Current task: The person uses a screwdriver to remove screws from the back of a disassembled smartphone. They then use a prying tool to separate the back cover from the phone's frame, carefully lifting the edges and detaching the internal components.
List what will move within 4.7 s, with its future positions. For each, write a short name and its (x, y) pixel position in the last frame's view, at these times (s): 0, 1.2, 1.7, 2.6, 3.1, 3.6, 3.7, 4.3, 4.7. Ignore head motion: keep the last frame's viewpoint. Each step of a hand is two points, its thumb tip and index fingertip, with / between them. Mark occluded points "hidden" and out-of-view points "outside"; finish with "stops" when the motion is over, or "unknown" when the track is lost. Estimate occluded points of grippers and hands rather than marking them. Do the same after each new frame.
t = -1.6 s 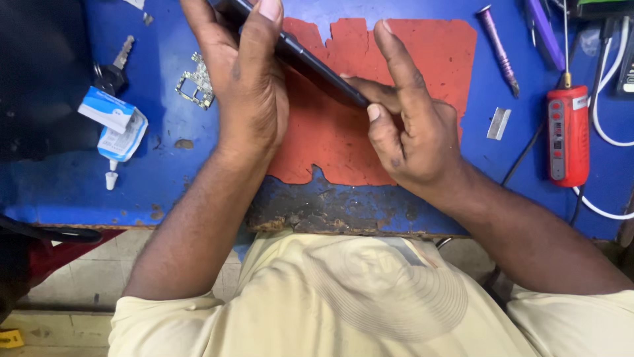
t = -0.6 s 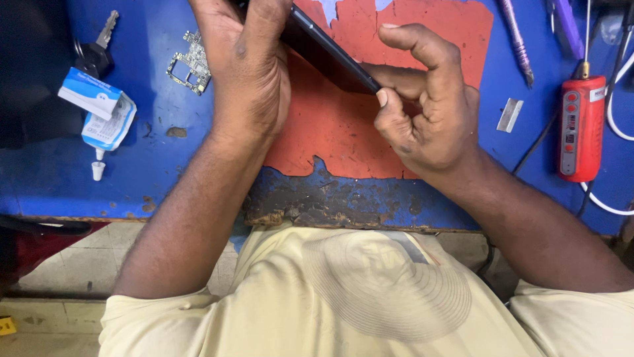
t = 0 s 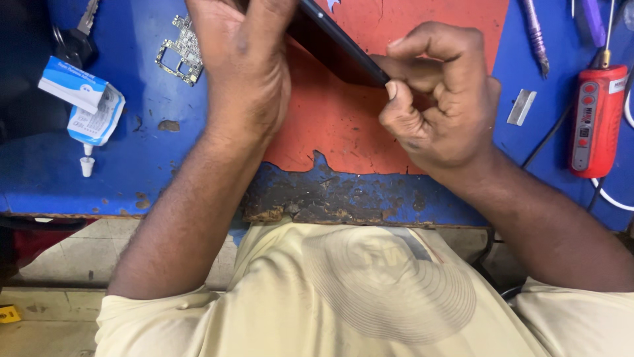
smartphone body with exposed battery: (317, 28) (326, 27) (331, 22) (321, 26) (316, 9) (354, 5) (359, 6) (387, 40) (389, 49)
black phone rear frame with camera cover: (322, 22) (329, 20) (344, 23) (326, 23) (323, 2) (378, 7) (383, 8) (396, 22) (396, 31)
left hand: outside outside (372, 29)/outside (343, 7)/outside (353, 14)/outside (375, 55)/outside (389, 62)/outside (397, 84)/(397, 13) (383, 89)/(404, 20)
right hand: (398, 72)/(419, 49) (412, 64)/(456, 11) (435, 74)/outside (397, 75)/(403, 14) (398, 61)/(402, 25) (420, 36)/outside (423, 36)/outside (456, 60)/(484, 27) (454, 72)/(465, 45)

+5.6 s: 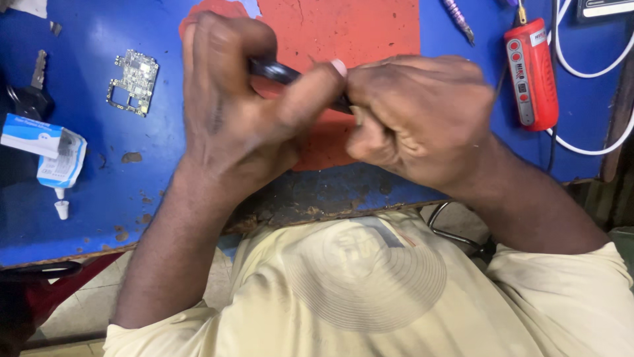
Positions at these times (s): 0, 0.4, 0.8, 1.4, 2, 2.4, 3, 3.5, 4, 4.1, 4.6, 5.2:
smartphone body with exposed battery: (280, 77) (287, 82) (276, 77) (308, 79) (212, 52) (222, 54) (233, 58) (229, 50) (262, 61) (266, 65) (285, 74) (306, 80)
black phone rear frame with camera cover: (280, 73) (287, 81) (276, 76) (314, 71) (212, 50) (222, 52) (233, 55) (230, 46) (262, 58) (267, 62) (285, 72) (306, 78)
left hand: (311, 105)/(326, 72) (312, 98)/(335, 59) (329, 103)/(346, 60) (303, 99)/(308, 15) (175, 21)/(125, 16) (203, 28)/(136, 15) (242, 37)/(170, 3) (265, 51)/(193, 21) (294, 85)/(254, 20) (303, 89)/(267, 26) (340, 95)/(292, 45) (370, 105)/(309, 21)
right hand: (344, 110)/(355, 92) (369, 92)/(350, 86) (342, 99)/(362, 104) (380, 74)/(368, 65) (348, 96)/(326, 77) (336, 95)/(323, 79) (324, 85)/(311, 75) (321, 82)/(303, 52) (307, 78)/(307, 56) (310, 78)/(311, 60) (318, 76)/(323, 70) (333, 81)/(331, 64)

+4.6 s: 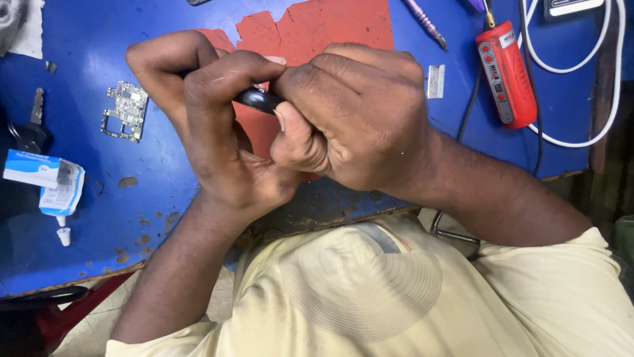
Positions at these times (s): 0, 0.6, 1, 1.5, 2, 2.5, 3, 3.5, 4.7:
smartphone body with exposed battery: (253, 99) (272, 104) (288, 109) (305, 121) (330, 125) (321, 110) (334, 119) hidden (250, 118)
black phone rear frame with camera cover: (253, 97) (272, 102) (288, 107) (305, 119) (330, 124) (321, 108) (334, 118) hidden (249, 116)
left hand: (309, 115)/(260, 70) (341, 122)/(270, 48) (327, 120)/(299, 62) (308, 124)/(329, 79) (343, 124)/(376, 101) (349, 110)/(294, 61) (340, 112)/(326, 79) (344, 114)/(313, 53) (253, 111)/(188, 90)
right hand: (284, 100)/(291, 93) (298, 104)/(294, 88) (311, 112)/(323, 103) (344, 120)/(344, 113) (366, 131)/(381, 129) (358, 110)/(352, 105) (342, 131)/(364, 122) (349, 110)/(369, 102) (336, 131)/(328, 123)

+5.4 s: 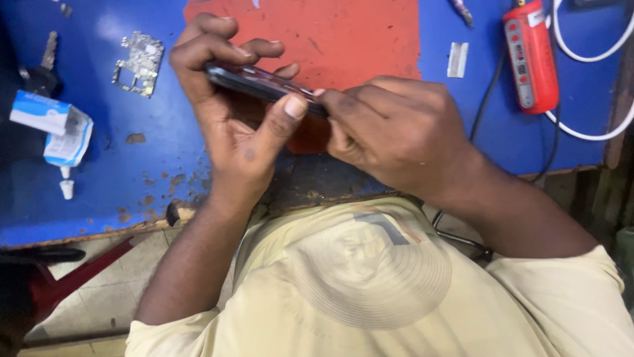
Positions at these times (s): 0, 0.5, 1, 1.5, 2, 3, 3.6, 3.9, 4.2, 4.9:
smartphone body with exposed battery: (272, 89) (272, 88) (291, 131) (324, 86) (310, 102) (316, 97) (312, 102) (313, 104) (310, 105) (290, 98)
black phone rear frame with camera cover: (272, 85) (272, 84) (288, 127) (322, 81) (307, 99) (312, 96) (308, 101) (310, 103) (306, 104) (290, 96)
left hand: (300, 100)/(233, 58) (300, 99)/(233, 55) (327, 157)/(311, 226) (299, 176)/(211, 102) (306, 135)/(244, 44) (285, 140)/(232, 68) (279, 144)/(232, 61) (284, 144)/(233, 60) (297, 150)/(243, 63) (291, 99)/(223, 57)
right hand: (340, 111)/(331, 94) (330, 110)/(331, 95) (351, 122)/(348, 95) (363, 100)/(376, 46) (355, 113)/(365, 71) (348, 154)/(341, 57) (349, 155)/(347, 59) (339, 155)/(353, 63) (336, 160)/(353, 65) (379, 118)/(390, 89)

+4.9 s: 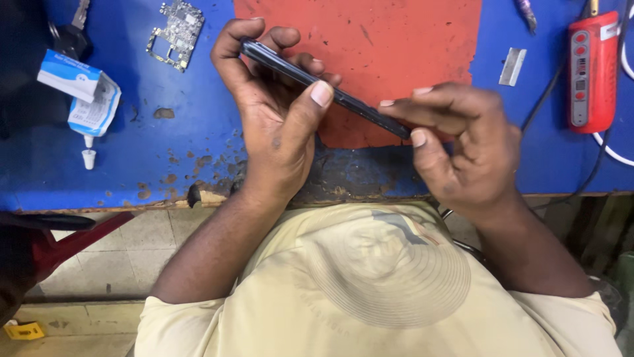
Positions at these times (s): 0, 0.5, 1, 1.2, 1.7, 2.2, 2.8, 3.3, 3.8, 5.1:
smartphone body with exposed battery: (325, 90) (337, 92) (336, 95) (330, 96) (330, 99) (326, 96) (322, 112) (329, 117) (355, 97) (341, 119)
black phone rear frame with camera cover: (325, 87) (340, 89) (338, 92) (331, 93) (331, 93) (328, 89) (321, 95) (324, 112) (347, 95) (315, 105)
left hand: (326, 91)/(256, 35) (328, 92)/(259, 39) (327, 93)/(258, 45) (327, 96)/(258, 48) (327, 102)/(259, 50) (329, 104)/(263, 55) (322, 123)/(267, 46) (309, 154)/(266, 69) (313, 145)/(284, 55) (312, 150)/(315, 61)
right hand: (417, 124)/(436, 94) (404, 128)/(427, 108) (399, 123)/(425, 118) (401, 119)/(422, 110) (387, 125)/(395, 88) (368, 130)/(361, 86) (368, 121)/(370, 78) (366, 174)/(363, 123) (390, 141)/(381, 92) (354, 137)/(342, 123)

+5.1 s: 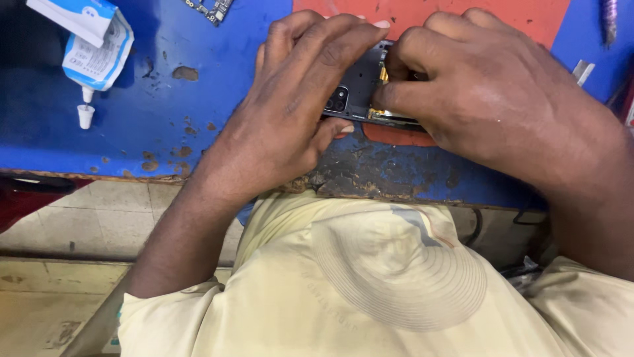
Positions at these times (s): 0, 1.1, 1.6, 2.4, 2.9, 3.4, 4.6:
smartphone body with exposed battery: (391, 99) (391, 99) (391, 99) (447, 34) outside outside outside
black phone rear frame with camera cover: (371, 79) (359, 84) (270, 34) outside outside outside hidden
left hand: (348, 133)/(378, 28) (341, 133)/(363, 23) (299, 56)/(247, 7) (404, 53)/(423, 10) outside outside outside
right hand: (401, 122)/(390, 105) (403, 115)/(395, 93) (485, 94)/(508, 59) (453, 98)/(538, 33) outside (564, 24)/(567, 13) (465, 91)/outside

